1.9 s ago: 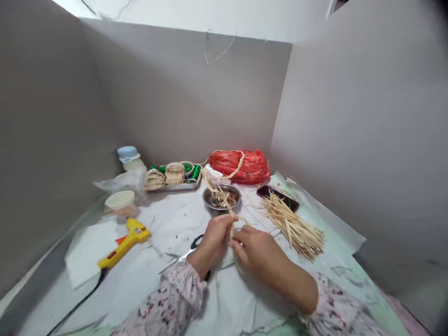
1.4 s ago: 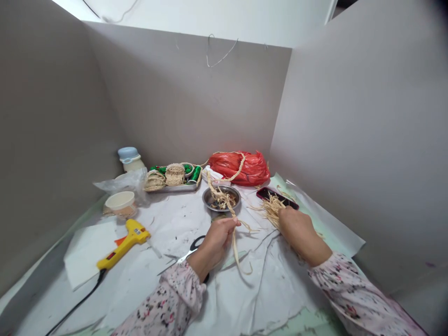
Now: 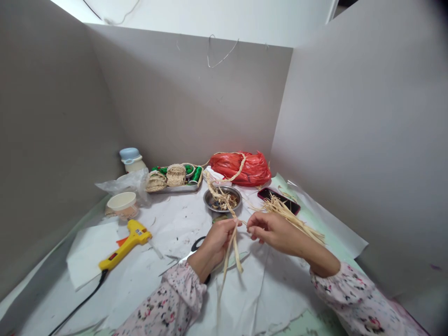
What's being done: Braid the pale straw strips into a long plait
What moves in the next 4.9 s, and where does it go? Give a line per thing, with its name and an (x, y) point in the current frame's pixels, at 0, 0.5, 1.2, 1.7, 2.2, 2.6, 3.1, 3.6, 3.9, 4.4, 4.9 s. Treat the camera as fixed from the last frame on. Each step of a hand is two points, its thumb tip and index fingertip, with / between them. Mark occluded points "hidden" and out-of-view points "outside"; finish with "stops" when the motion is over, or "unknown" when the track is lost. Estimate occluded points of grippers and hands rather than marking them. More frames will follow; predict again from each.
braided straw plait: (232, 209) (235, 208) (237, 209) (239, 210) (240, 209) (240, 210) (245, 207) (249, 204) (250, 204) (243, 205) (238, 209)
pale straw strip: (226, 263) (234, 274) (240, 275) (237, 279) (229, 275) (226, 280) hidden hidden hidden (256, 268) (261, 270)
left hand: (242, 223)/(238, 230) (245, 224)/(242, 232) (245, 225)/(240, 236) (244, 226)/(247, 235) (242, 226)/(242, 238) (239, 228)/(240, 235) (245, 231)/(246, 236) (248, 239)/(248, 244) (253, 236)/(253, 244) (244, 218)/(245, 222) (249, 227)/(246, 239)
right hand: (253, 231)/(247, 233) (244, 223)/(242, 224) (246, 224)/(243, 224) (245, 224)/(237, 222) (244, 226)/(241, 231) (247, 225)/(244, 229) (249, 223)/(246, 227) (249, 220)/(247, 225) (252, 219)/(252, 223) (246, 221)/(248, 228) (244, 227)/(245, 232)

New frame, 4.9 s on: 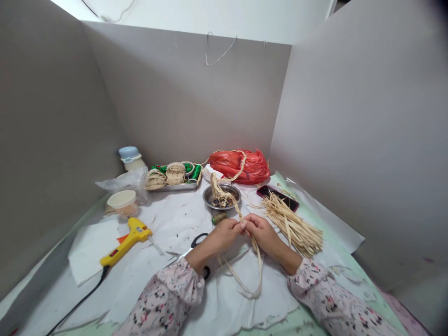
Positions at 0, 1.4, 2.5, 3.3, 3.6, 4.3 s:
pale straw strip: (260, 266) (243, 256) (263, 236) (262, 233) (262, 231) hidden
pale straw strip: hidden hidden hidden (274, 194) (261, 207) (239, 273)
left hand: (247, 224)/(245, 236) (240, 218)/(235, 228) (242, 219)/(240, 228) stops
right hand: (243, 224)/(244, 230) (239, 236)/(237, 237) (266, 214)/(266, 215) (284, 187)/(280, 187) (278, 199)/(273, 196) (252, 221)/(247, 220)

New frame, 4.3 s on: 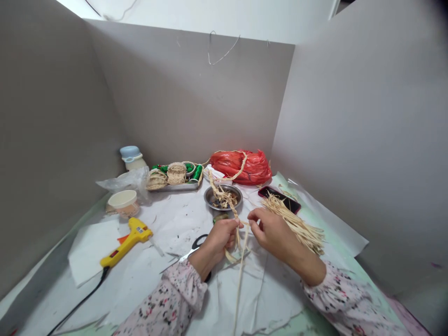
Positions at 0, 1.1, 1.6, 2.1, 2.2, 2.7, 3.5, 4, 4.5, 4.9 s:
pale straw strip: (241, 275) (227, 275) (226, 273) (235, 270) (238, 268) (243, 273) (233, 281) stops
left hand: (242, 220)/(242, 228) (245, 224)/(239, 231) (243, 223)/(239, 230) (245, 222)/(236, 231) (244, 222)/(236, 230) (244, 221)/(236, 228) (246, 225)/(244, 235) (246, 227)/(244, 235) stops
right hand: (254, 223)/(248, 222) (247, 225)/(243, 224) (247, 243)/(241, 246) (246, 228)/(240, 228) (248, 226)/(242, 226) (246, 231)/(239, 232) (248, 224)/(241, 228) (247, 226)/(244, 231) stops

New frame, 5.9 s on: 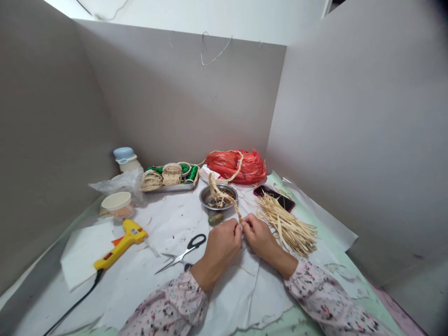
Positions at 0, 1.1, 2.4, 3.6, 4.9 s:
braided straw plait: (237, 208) (248, 200) (242, 200) (235, 205) (225, 204)
pale straw strip: (222, 287) hidden (260, 260) (252, 263) (252, 232)
left hand: (238, 225)/(239, 233) (245, 233)/(243, 238) (234, 211)/(238, 218) (237, 223)/(238, 233) (234, 214)/(234, 222)
right hand: (244, 222)/(242, 225) (248, 214)/(248, 219) (245, 216)/(248, 222) (243, 222)/(238, 228) (234, 259)/(231, 269)

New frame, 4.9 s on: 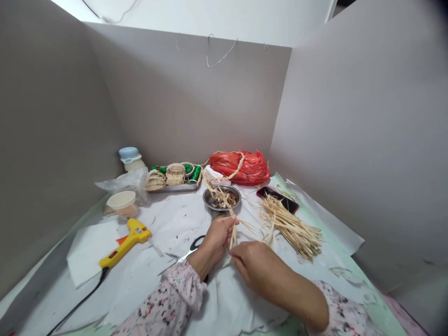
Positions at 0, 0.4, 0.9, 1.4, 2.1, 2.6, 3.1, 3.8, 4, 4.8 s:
braided straw plait: (228, 205) (228, 205) (229, 206) (229, 206) (232, 207) (233, 207) (236, 207) (238, 209) stops
pale straw strip: hidden hidden (269, 212) (265, 242) (246, 268) (245, 267) (239, 272) (230, 272) stops
left hand: (238, 215)/(238, 223) (237, 216)/(235, 224) (238, 216)/(237, 225) (238, 218)/(238, 225) (244, 219)/(242, 230) (246, 221)/(242, 230) (245, 226)/(239, 233) (243, 229)/(242, 234) (244, 230)/(243, 236) (239, 224)/(240, 231)
right hand: (238, 260)/(235, 271) (270, 225)/(260, 223) (272, 226)/(267, 232) (264, 231)/(255, 237) (239, 227)/(234, 219) (239, 230)/(232, 228) (245, 224)/(241, 232) (243, 224)/(239, 229) (243, 227)/(242, 235) (246, 224)/(246, 228)

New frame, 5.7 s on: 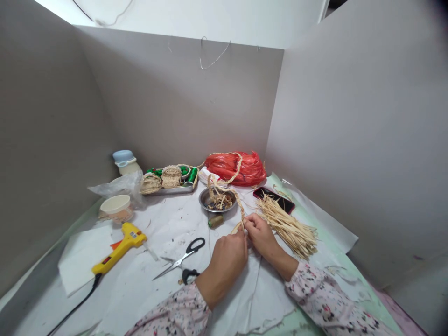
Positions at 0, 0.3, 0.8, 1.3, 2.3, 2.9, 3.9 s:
braided straw plait: (240, 204) (245, 203) (239, 204) (237, 201) (232, 205) stops
pale straw strip: hidden hidden (253, 273) (258, 265) (257, 267) (242, 243) (240, 259)
left hand: (245, 237)/(244, 240) (247, 238)/(246, 244) (237, 220)/(239, 222) (246, 218)/(243, 232) (235, 225)/(235, 233) (238, 218)/(234, 229) (240, 217)/(234, 228)
right hand: (244, 222)/(243, 225) (247, 220)/(246, 223) (244, 223)/(245, 226) (243, 220)/(243, 225) (239, 220)/(242, 230) (238, 233)/(236, 235) (240, 226)/(238, 228)

